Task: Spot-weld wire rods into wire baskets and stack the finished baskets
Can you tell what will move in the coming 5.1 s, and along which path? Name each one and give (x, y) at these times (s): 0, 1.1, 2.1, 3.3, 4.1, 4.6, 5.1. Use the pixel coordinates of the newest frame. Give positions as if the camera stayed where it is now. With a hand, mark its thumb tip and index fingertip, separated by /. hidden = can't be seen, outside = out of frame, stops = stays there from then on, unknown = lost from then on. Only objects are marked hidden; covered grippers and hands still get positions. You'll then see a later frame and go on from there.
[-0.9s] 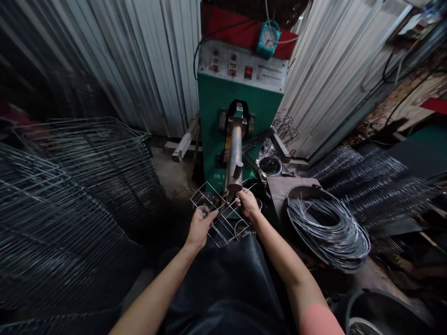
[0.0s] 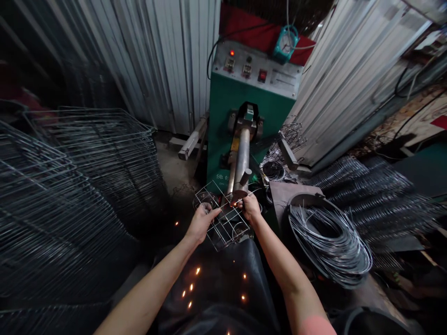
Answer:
wire basket with arched handle: (222, 217) (204, 280) (207, 330) (219, 302) (221, 302) (218, 301) (221, 305)
left hand: (221, 208)/(211, 210) (162, 287)/(169, 272) (214, 230)/(219, 218) (221, 211)/(222, 212) stops

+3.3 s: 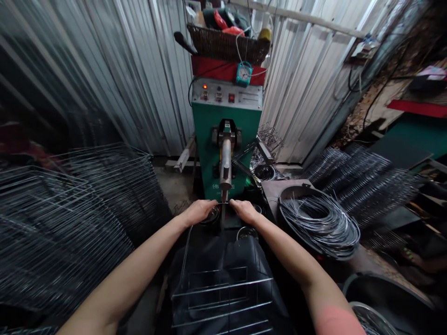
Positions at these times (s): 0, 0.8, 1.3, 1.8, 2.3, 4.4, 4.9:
wire basket with arched handle: (223, 284) (225, 283) (222, 282) (225, 285) (229, 288) (199, 276) (204, 272)
left hand: (215, 207)/(217, 209) (215, 206)/(214, 210) (214, 206)/(214, 210) (215, 206)/(216, 208) (206, 207)/(205, 215) (189, 310)/(179, 301) (194, 288)/(191, 286)
right hand: (233, 207)/(229, 205) (231, 206)/(229, 205) (230, 205)/(230, 205) (236, 205)/(237, 211) (242, 210)/(242, 216) (353, 324)/(347, 315) outside

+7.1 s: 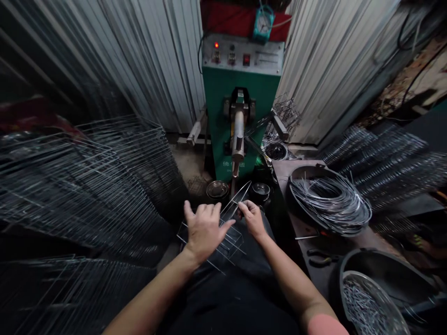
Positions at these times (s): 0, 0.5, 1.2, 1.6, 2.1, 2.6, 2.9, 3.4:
wire basket with arched handle: (218, 234) (219, 228) (220, 225) (218, 215) (216, 205) (213, 201) (215, 200) (220, 220)
short wire piece: (237, 204) (240, 196) (241, 194) (240, 185) (237, 178) hidden hidden hidden
left hand: (230, 221)/(220, 207) (236, 205)/(233, 196) (238, 202)/(234, 192) (236, 194)/(233, 188) (234, 184)/(231, 183) (232, 183)/(230, 181) (231, 181)/(227, 180) (234, 197)/(231, 193)
right hand: (239, 202)/(241, 212) (242, 195)/(242, 202) (244, 191)/(244, 198) (243, 185)/(243, 192) (240, 177)/(239, 183) (237, 210)/(234, 212) (236, 208)/(236, 216) (237, 239)/(232, 240)

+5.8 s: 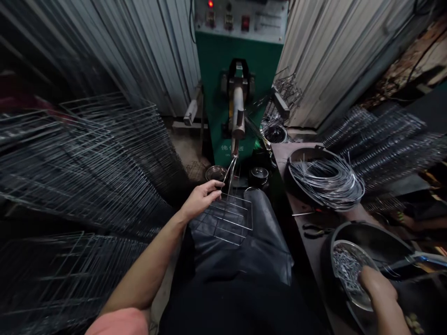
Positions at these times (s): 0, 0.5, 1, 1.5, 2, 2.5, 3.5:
wire basket with arched handle: (229, 212) (229, 203) (233, 204) (228, 192) (218, 184) (213, 184) (213, 179)
short wire piece: hidden (236, 182) (237, 176) (252, 168) (245, 162) (237, 161) hidden
left hand: (222, 192)/(225, 187) (229, 187)/(232, 184) (225, 185)/(229, 180) (226, 210)/(212, 198) (208, 186)/(198, 175) (204, 181)/(195, 175) (205, 174)/(196, 169)
right hand: (359, 265)/(357, 271) (240, 182)/(242, 189) (239, 176)/(241, 181) (254, 168)/(255, 174) (248, 162)/(247, 169) (239, 161)/(239, 167) (248, 179)/(246, 185)

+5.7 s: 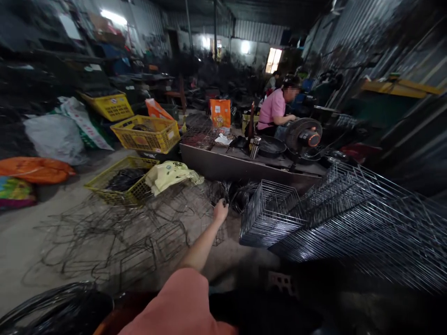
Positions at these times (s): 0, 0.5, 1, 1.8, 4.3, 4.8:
rectangular wire basket: (274, 200) (277, 205) (313, 210) outside hidden hidden
left hand: (228, 199)/(226, 197) (282, 218)/(279, 216) (326, 220)/(332, 217) outside unknown

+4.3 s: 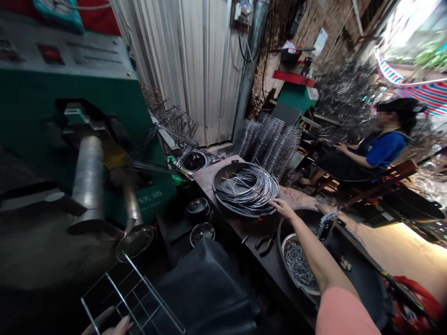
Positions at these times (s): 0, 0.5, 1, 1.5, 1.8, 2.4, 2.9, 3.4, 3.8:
rectangular wire basket: hidden hidden (137, 304) outside outside outside (93, 279) (105, 268) (106, 267)
curved wire rod: hidden (254, 186) (257, 161) (148, 277) (153, 289) (125, 273) (132, 245) (142, 233) (142, 230)
right hand: (268, 202)/(267, 204) (265, 186)/(266, 193) (261, 148)/(270, 150) (184, 244)/(190, 242) (176, 264)/(182, 264) (144, 250)/(145, 248) (145, 229)/(142, 232) (152, 220)/(151, 222) (151, 218)/(151, 220)

